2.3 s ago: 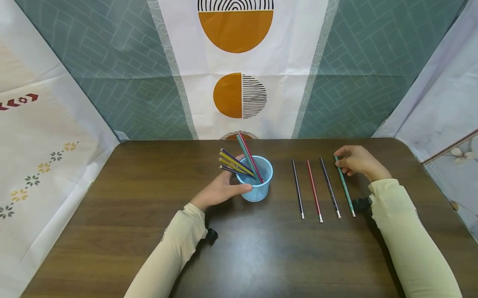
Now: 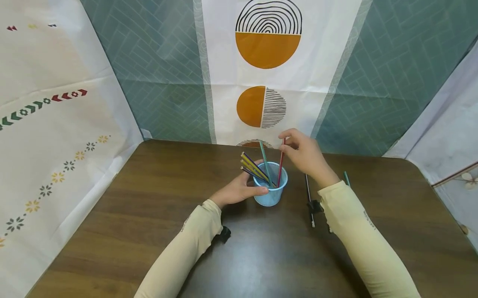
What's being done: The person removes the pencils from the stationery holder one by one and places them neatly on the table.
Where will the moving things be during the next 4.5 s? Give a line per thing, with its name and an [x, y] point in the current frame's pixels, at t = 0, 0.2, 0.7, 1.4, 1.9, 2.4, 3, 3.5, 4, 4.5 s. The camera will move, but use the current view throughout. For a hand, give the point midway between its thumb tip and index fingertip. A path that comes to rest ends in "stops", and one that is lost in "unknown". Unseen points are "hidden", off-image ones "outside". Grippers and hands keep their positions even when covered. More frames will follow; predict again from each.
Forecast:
red pencil: [282, 162] [282, 163] [285, 161] [296, 156] [300, 155] [298, 155] [311, 148] [332, 150] [369, 167] [379, 183]
right hand: [278, 142] [282, 144] [291, 138] [312, 129] [318, 130] [317, 126] [333, 119] [357, 119] [380, 133] [377, 148]

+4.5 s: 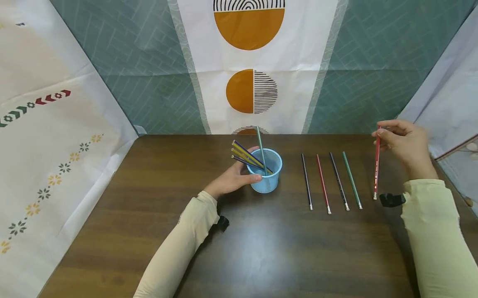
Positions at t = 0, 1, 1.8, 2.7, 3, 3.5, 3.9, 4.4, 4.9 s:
red pencil: [377, 164] [372, 172] [367, 170] [365, 171] [367, 172] [368, 173] [367, 173] [343, 171] [343, 171]
right hand: [374, 127] [364, 144] [354, 150] [354, 151] [353, 151] [352, 151] [351, 151] [356, 137] [315, 121]

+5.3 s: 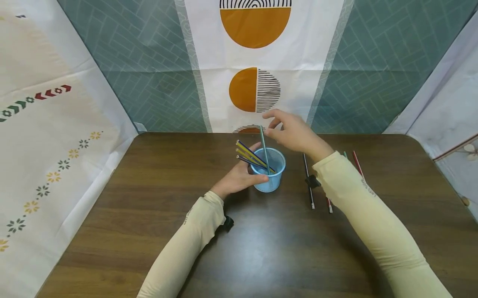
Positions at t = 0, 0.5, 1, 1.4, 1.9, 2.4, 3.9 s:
teal green pencil: [265, 150] [269, 148] [276, 139] [281, 133] [298, 131] [318, 134] [380, 155]
right hand: [263, 124] [261, 127] [275, 108] [286, 99] [302, 93] [322, 94] [379, 122]

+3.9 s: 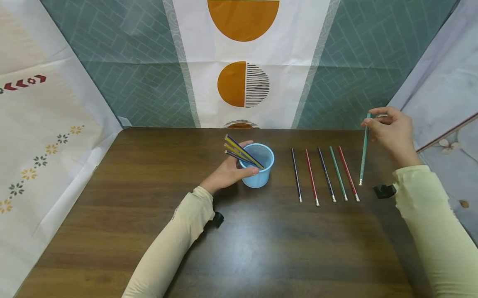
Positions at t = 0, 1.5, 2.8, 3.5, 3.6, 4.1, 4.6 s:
teal green pencil: [364, 149] [358, 170] [335, 163] stops
dark blue striped pencil: [243, 151] [243, 151] [243, 151] [243, 151] [243, 151] [248, 152] [259, 144]
right hand: [364, 117] [347, 147] [311, 114] [240, 119] [232, 125] [230, 134] [252, 125]

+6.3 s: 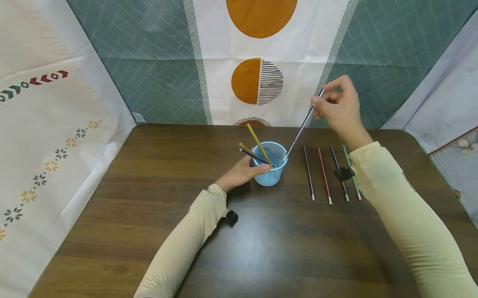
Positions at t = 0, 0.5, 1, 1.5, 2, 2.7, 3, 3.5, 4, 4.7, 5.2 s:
dark blue striped pencil: [304, 124] [339, 126] [370, 134] [385, 142] [388, 160] [392, 166] [393, 166] [397, 166] [384, 156] stops
right hand: [316, 93] [339, 93] [359, 103] [373, 114] [370, 135] [369, 144] [369, 144] [369, 144] [366, 131] [325, 123] [288, 122]

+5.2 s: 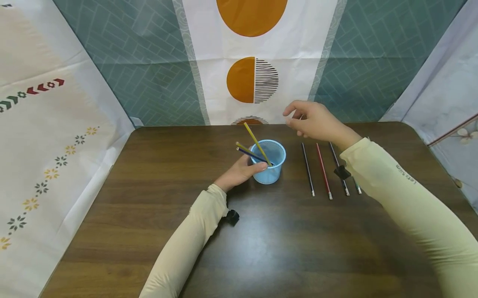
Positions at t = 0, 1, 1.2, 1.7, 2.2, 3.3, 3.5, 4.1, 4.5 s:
yellow pencil: [258, 144] [266, 141] [274, 140] [282, 141] [287, 138] [295, 139] [300, 139] [331, 142] [341, 141]
right hand: [283, 120] [257, 123] [268, 120] [283, 119] [298, 113] [314, 112] [317, 110] [330, 104] [340, 104]

